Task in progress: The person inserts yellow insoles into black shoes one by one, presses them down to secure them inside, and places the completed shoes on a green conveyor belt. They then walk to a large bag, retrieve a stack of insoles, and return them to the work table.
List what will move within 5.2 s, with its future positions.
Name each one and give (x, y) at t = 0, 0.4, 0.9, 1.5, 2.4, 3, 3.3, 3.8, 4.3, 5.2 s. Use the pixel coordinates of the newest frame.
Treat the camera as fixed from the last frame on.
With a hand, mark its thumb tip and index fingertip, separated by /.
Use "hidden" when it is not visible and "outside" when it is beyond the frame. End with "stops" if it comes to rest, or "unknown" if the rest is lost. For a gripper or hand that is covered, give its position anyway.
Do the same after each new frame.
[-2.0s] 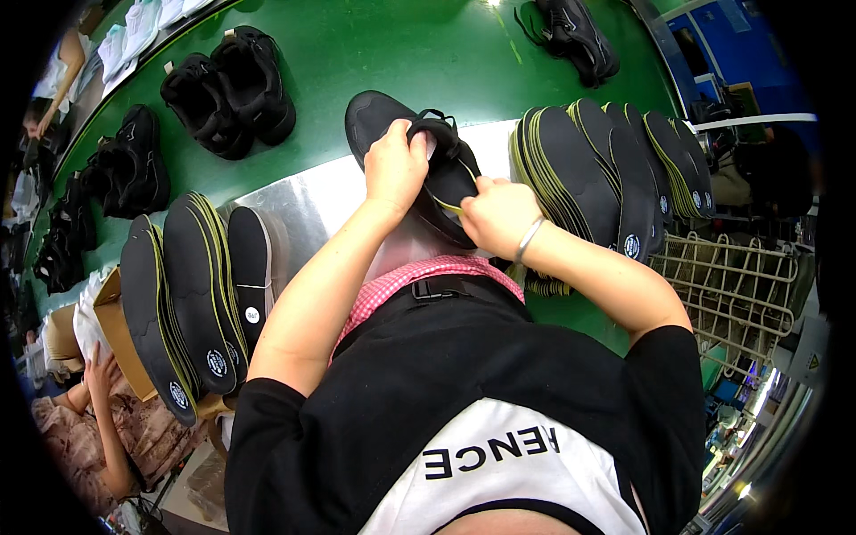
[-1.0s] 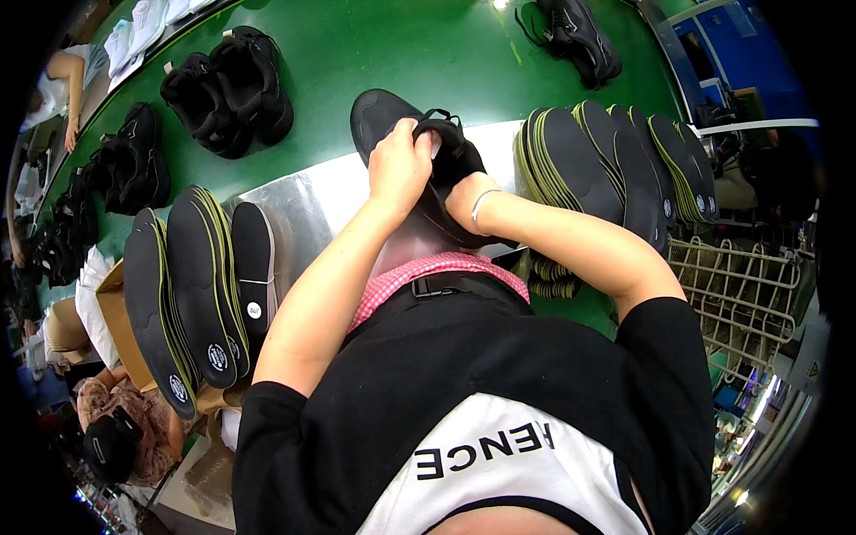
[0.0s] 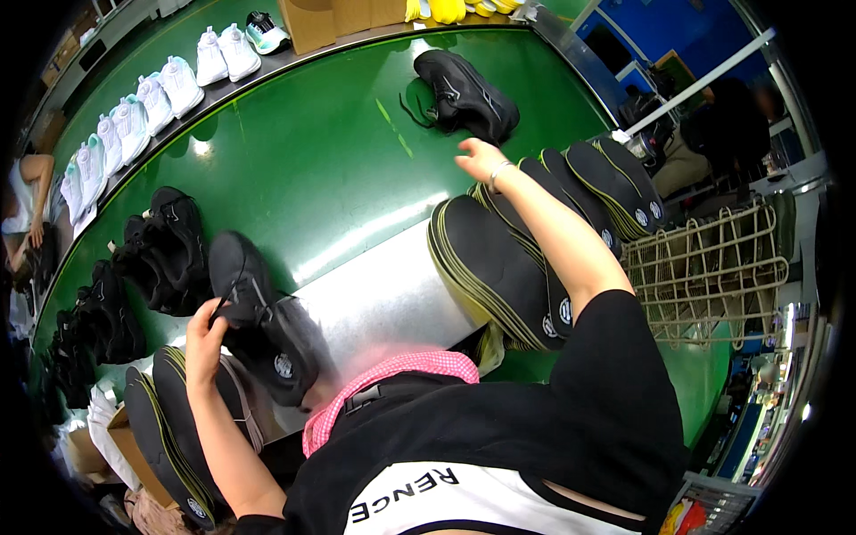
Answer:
black lace-up shoe: (261, 318) (263, 338) (252, 327) stops
black lace-up shoe: (465, 96) (464, 95) (425, 119) (353, 300) (353, 304) (361, 296) (362, 296) (361, 297) (376, 313) (372, 341)
black and yellow insole: (274, 353) (278, 371) stops
black and yellow insole: (554, 258) (554, 258) (554, 258) (554, 258) (554, 258) (554, 258) (554, 258) (554, 258) (554, 258) (399, 328)
left hand: (225, 318)/(229, 303) (244, 358)/(214, 336) (322, 351)/(311, 337) (376, 293)/(340, 261) (376, 301)/(361, 269) (350, 255)/(338, 240) (352, 253)/(340, 240) (354, 259)/(344, 243) (354, 280)/(354, 264) (375, 295)/(377, 261)
right hand: (456, 161)/(461, 145) (498, 157)/(486, 138) (416, 150)/(421, 136) (419, 362)/(415, 337) (412, 205)/(409, 185) (363, 252)/(359, 253) (364, 251)/(359, 252) (383, 226)/(377, 235) (299, 250)/(304, 210) (437, 330)/(432, 328)

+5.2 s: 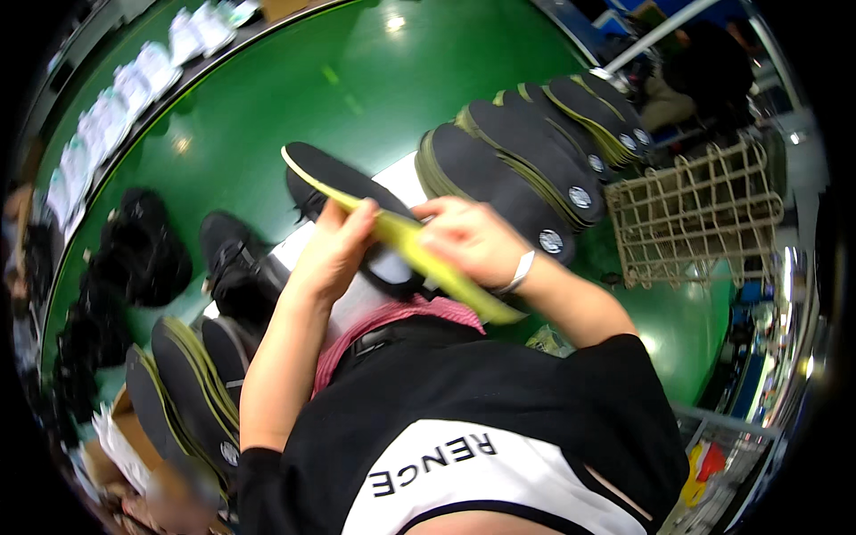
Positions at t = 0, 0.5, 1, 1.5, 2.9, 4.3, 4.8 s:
black lace-up shoe: (368, 247) (379, 223) (384, 233) (367, 236) (340, 238) stops
black and yellow insole: (395, 230) (430, 229) (415, 277) (417, 255) hidden hidden (411, 271)
left hand: (367, 200)/(368, 179) (392, 244)/(345, 180) (351, 204)/(347, 196) (351, 203)/(346, 195) (360, 204)/(354, 196) (358, 203)/(359, 199) (358, 206)/(362, 204)
right hand: (435, 234)/(430, 237) (430, 257)/(432, 255) (397, 272)/(403, 265) (450, 295)/(455, 261) (414, 251)/(413, 246) (385, 250)/(387, 249) (360, 246)/(364, 242)

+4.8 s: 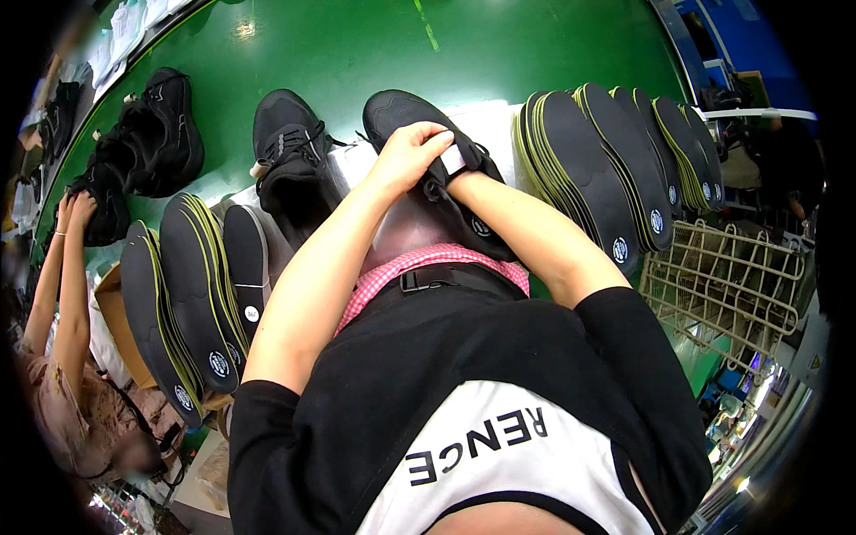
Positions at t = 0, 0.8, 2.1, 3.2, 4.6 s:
black lace-up shoe: (294, 163) (294, 163) (346, 201) (343, 368) hidden
black lace-up shoe: (439, 171) (437, 155) (366, 173) (336, 381) hidden
left hand: (452, 136)/(454, 136) (416, 206)/(400, 160) (359, 282)/(363, 276) (403, 417)/(406, 411) (377, 409)/(376, 410)
right hand: (429, 177)/(431, 174) (459, 233)/(465, 218) (405, 184)/(416, 171) (397, 389)/(398, 377) (365, 363)/(354, 357)

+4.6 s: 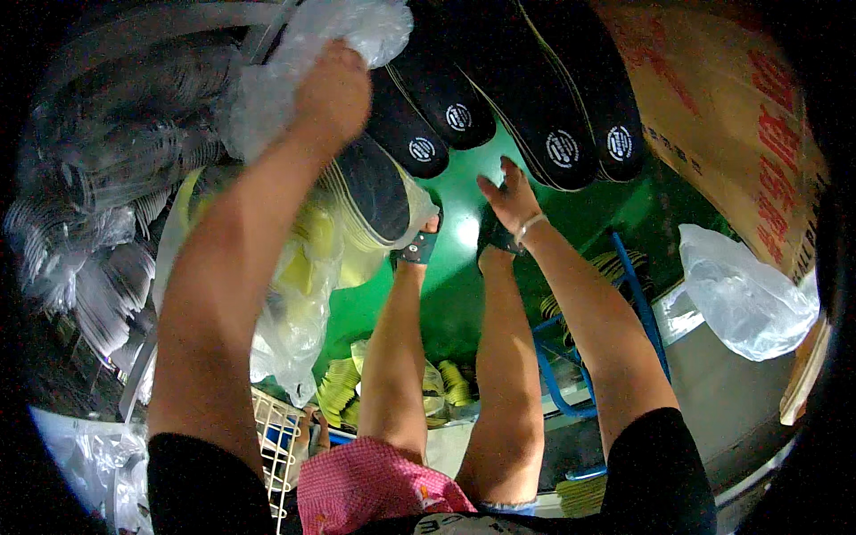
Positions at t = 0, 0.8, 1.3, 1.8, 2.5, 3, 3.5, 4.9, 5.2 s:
stack of black and yellow insoles: (401, 127) (401, 127) (395, 132) (379, 127) (395, 130) (393, 130) (398, 134) (316, 510) outside
stack of black and yellow insoles: (441, 87) (428, 94) (436, 95) (445, 123) (465, 130) (465, 125) (462, 130) (448, 490) outside
left hand: (355, 83)/(352, 63) (392, 111)/(348, 108) (373, 76)/(342, 73) (354, 94)/(359, 77) (357, 80)/(377, 92) (368, 88)/(384, 92) (366, 85)/(371, 92) (283, 441)/(302, 384) (253, 522)/(292, 480)
right hand: (477, 189)/(501, 164) (458, 155)/(468, 131) (477, 143)/(474, 131) (507, 167)/(488, 162) (519, 160)/(487, 162) (520, 162)/(490, 165) (509, 168)/(487, 166) (480, 530)/(492, 463) outside

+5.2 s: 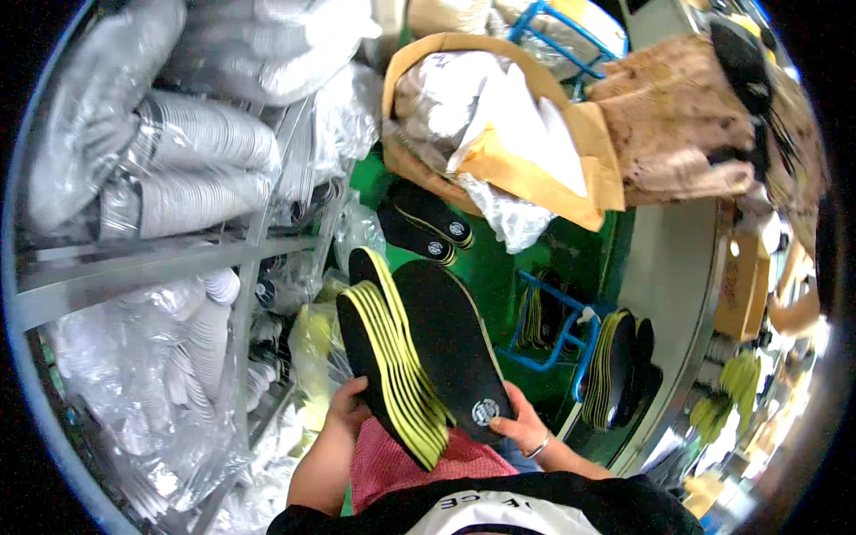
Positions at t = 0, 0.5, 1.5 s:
stack of black and yellow insoles: (388, 374) (420, 424) (665, 509)
stack of black and yellow insoles: (448, 345) (600, 388) outside
left hand: (360, 378)/(376, 363) (447, 365)/(470, 348) (685, 506)/(664, 503)
right hand: (490, 424)/(495, 382) (578, 490)/(584, 435) outside

